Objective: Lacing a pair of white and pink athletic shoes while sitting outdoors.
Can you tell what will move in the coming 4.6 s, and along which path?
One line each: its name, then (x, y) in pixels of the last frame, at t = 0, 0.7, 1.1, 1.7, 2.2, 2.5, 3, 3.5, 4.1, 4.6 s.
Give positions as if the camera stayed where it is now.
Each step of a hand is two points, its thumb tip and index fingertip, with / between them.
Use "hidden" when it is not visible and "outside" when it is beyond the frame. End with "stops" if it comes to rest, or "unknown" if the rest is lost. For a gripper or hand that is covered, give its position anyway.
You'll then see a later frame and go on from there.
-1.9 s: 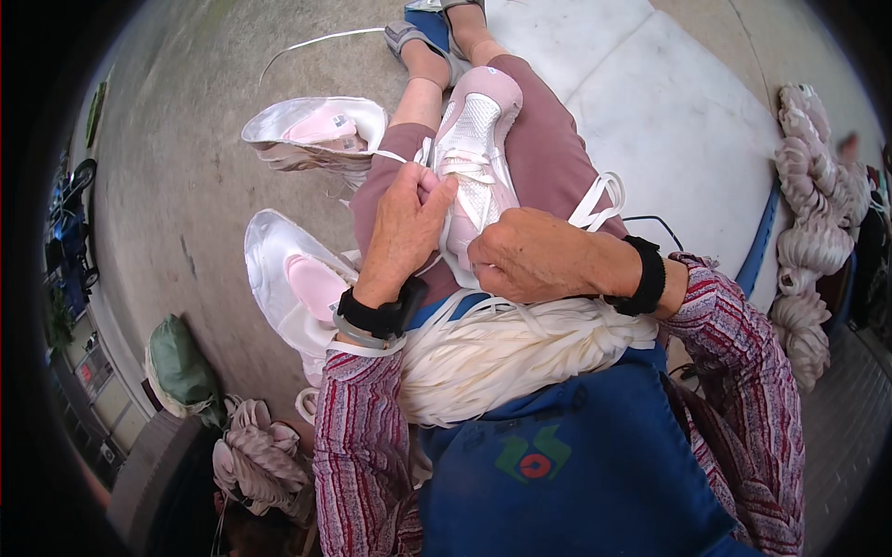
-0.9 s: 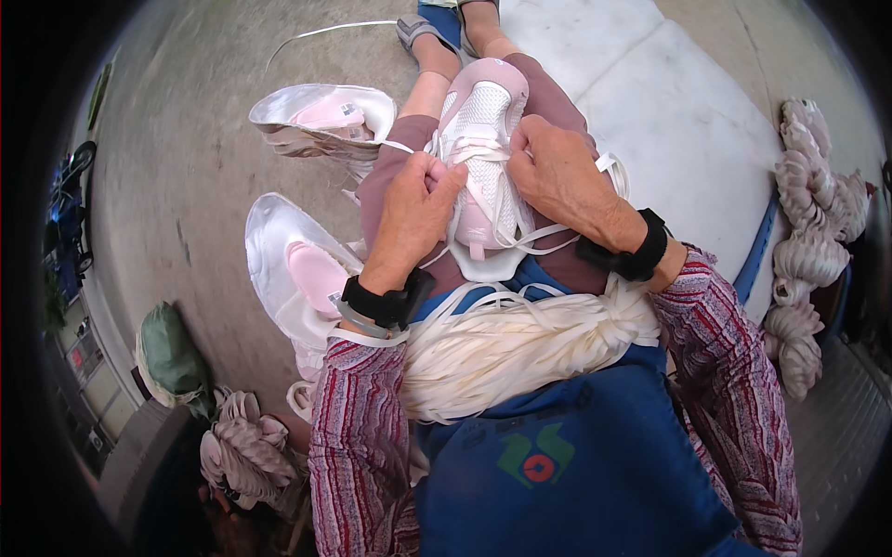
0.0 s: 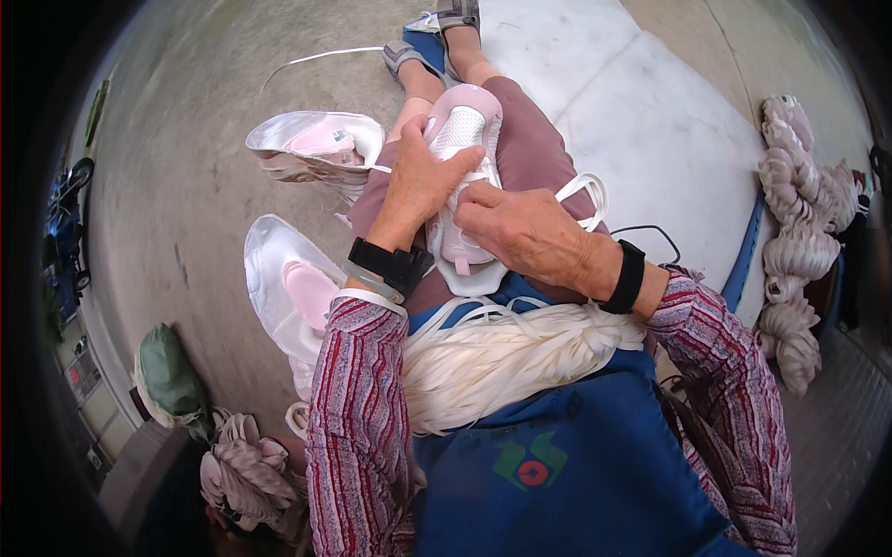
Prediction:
white and pink shoe upper: (467, 184) (465, 179) (460, 171) (470, 171) (472, 168) (473, 164) (470, 172) (462, 179) stops
white shoelace: (471, 178) (466, 169) (457, 167) (458, 164) (442, 185) (443, 201) (444, 192) (433, 191) (461, 170) (449, 176)
left hand: (479, 151)/(422, 122) (439, 166)/(408, 152) (443, 208)/(423, 200) (443, 218)/(431, 214) (466, 238)/(481, 254) (466, 291)/(482, 301) (521, 380)/(504, 386) (250, 332)/(267, 363) (175, 400)/(173, 379) (391, 223)/(400, 220)
right hand: (479, 234)/(481, 222) (490, 232)/(504, 205) (508, 231)/(513, 206) (531, 244)/(544, 244) (459, 400)/(454, 382) (507, 295)/(504, 299) (454, 220)/(444, 244) (547, 194)/(545, 221) (657, 137)/(648, 141) (524, 172)/(532, 170)

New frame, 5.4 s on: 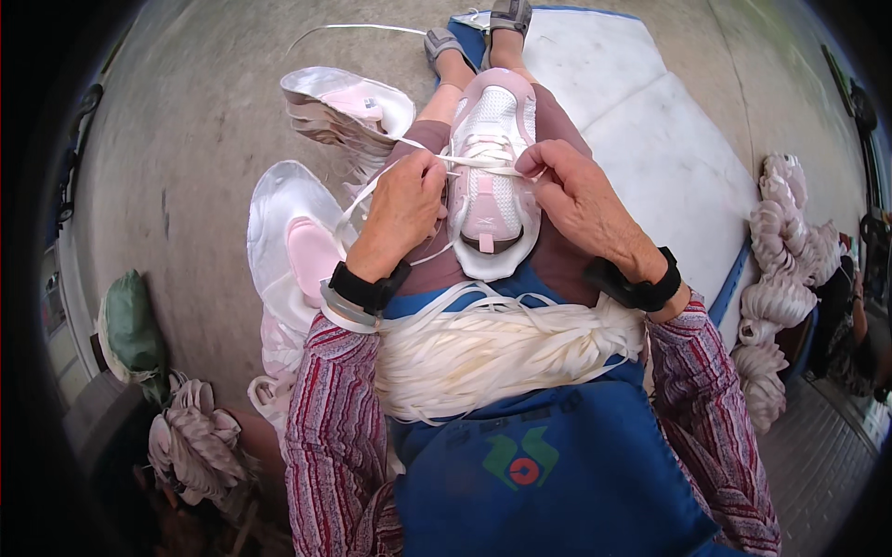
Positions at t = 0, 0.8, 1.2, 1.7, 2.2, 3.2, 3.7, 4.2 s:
left hand: (439, 168)/(437, 175) (443, 171)/(442, 181) (451, 164)/(442, 167) (451, 167)/(442, 173) (464, 193)/(449, 163) (459, 219)/(437, 176) (471, 220)/(452, 171) (460, 216)/(451, 172)
right hand: (532, 179)/(525, 171) (536, 168)/(533, 164) (529, 175)/(531, 168) (512, 178)/(510, 170) (510, 203)/(534, 182) (529, 199)/(520, 176) (524, 192)/(521, 181) (477, 315)/(481, 305)

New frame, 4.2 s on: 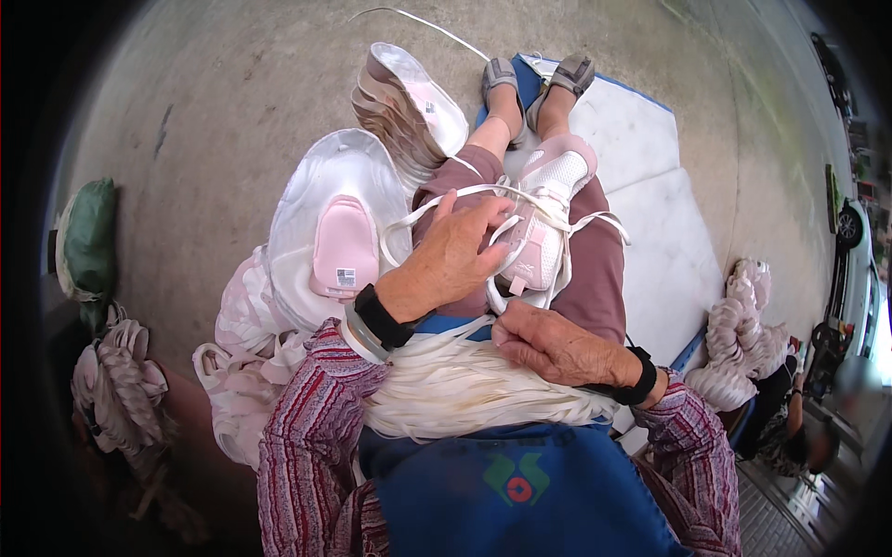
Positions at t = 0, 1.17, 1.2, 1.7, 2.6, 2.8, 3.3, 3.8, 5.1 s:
white shoelace: (541, 209) (550, 206) (549, 206) (538, 199) (537, 204) (542, 206) (559, 209) (553, 212) (538, 207)
left hand: (502, 253)/(507, 210) (518, 218)/(518, 212) (517, 212)/(515, 208) (514, 240)/(507, 205) (496, 241)/(504, 208) (497, 238)/(500, 219) (518, 249)/(537, 236) (530, 294)/(520, 295) (509, 235)/(507, 228)
right hand: (502, 349)/(507, 341) (544, 243)/(550, 234) (543, 242)/(547, 234) (526, 233)/(531, 221) (517, 236)/(520, 229) (536, 244)/(537, 237) (570, 299)/(571, 294) (577, 258)/(569, 250) (533, 271)/(547, 245)

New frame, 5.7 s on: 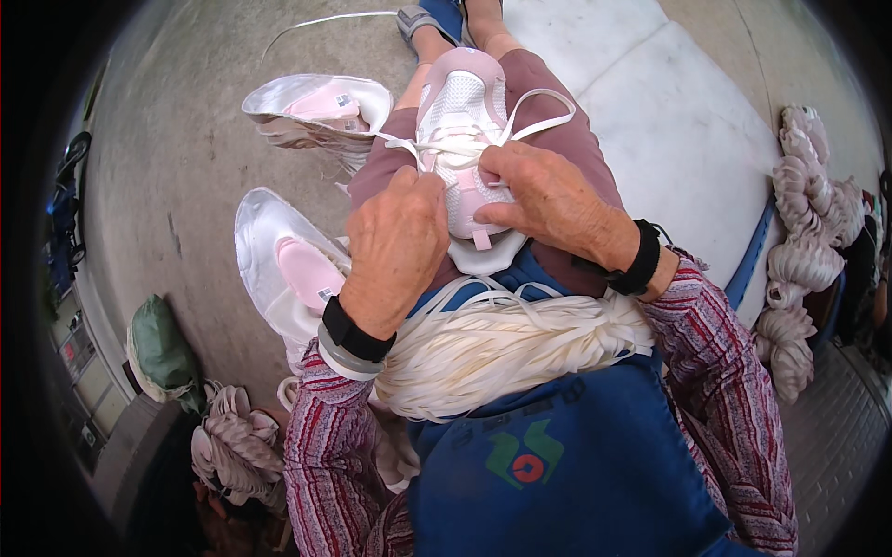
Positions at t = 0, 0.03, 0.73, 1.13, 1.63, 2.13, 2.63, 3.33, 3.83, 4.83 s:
left hand: (437, 195)/(434, 193) (437, 196)/(433, 195) (438, 188)/(429, 189) (439, 189)/(435, 193) (444, 194)/(439, 195) (446, 189)/(445, 176) (453, 186)/(446, 178) (452, 177)/(447, 163) (510, 209)/(517, 197) (498, 240)/(499, 211)

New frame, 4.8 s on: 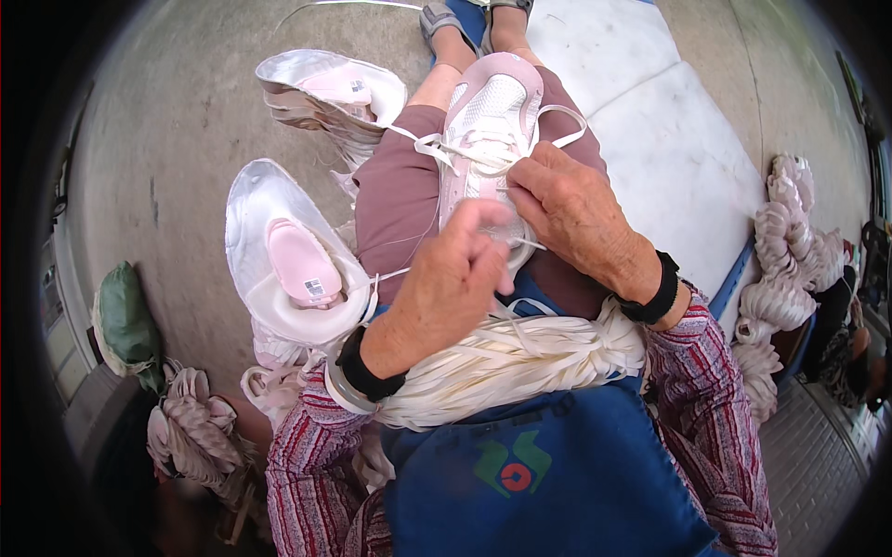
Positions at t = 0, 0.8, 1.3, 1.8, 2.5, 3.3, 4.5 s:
left hand: (504, 253)/(506, 225) (467, 197)/(470, 183) (466, 192)/(464, 183) (463, 200)/(465, 185) (470, 195)/(467, 179) (464, 194)/(463, 180) (354, 196)/(367, 220)
right hand: (520, 194)/(520, 186) (506, 193)/(512, 189) (509, 186)/(518, 186) (509, 186)/(518, 186) (504, 183)/(514, 186) (506, 202)/(494, 180) (459, 284)/(454, 271)

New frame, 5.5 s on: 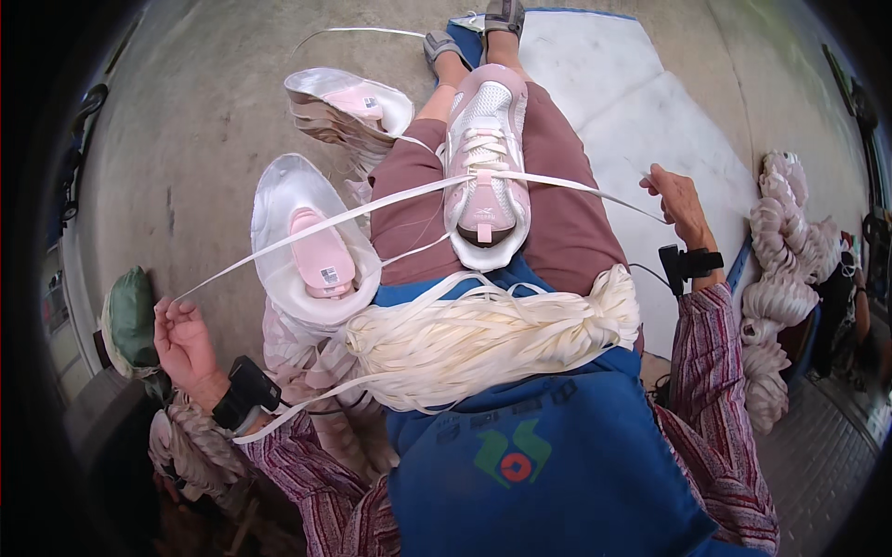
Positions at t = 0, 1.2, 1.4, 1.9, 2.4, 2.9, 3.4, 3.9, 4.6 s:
white shoelace: (485, 160) (484, 156) (485, 155) (484, 162) (484, 157) (475, 153) (471, 164) (467, 160) (483, 168)
left hand: (155, 319)/(152, 315) (468, 181)/(458, 171) (470, 175)/(461, 166) (446, 172)/(440, 173) (467, 189)/(453, 189) (463, 179)/(450, 186) (471, 205)/(449, 196) (462, 199)/(443, 194) (472, 200)/(460, 170)
right hand: (669, 171)/(662, 185) (503, 170)/(505, 176) (505, 170)/(510, 174) (528, 165)/(526, 166) (508, 186)/(510, 173) (480, 184)/(483, 173) (485, 173)/(484, 174) (473, 174)/(474, 174) (492, 203)/(488, 211)

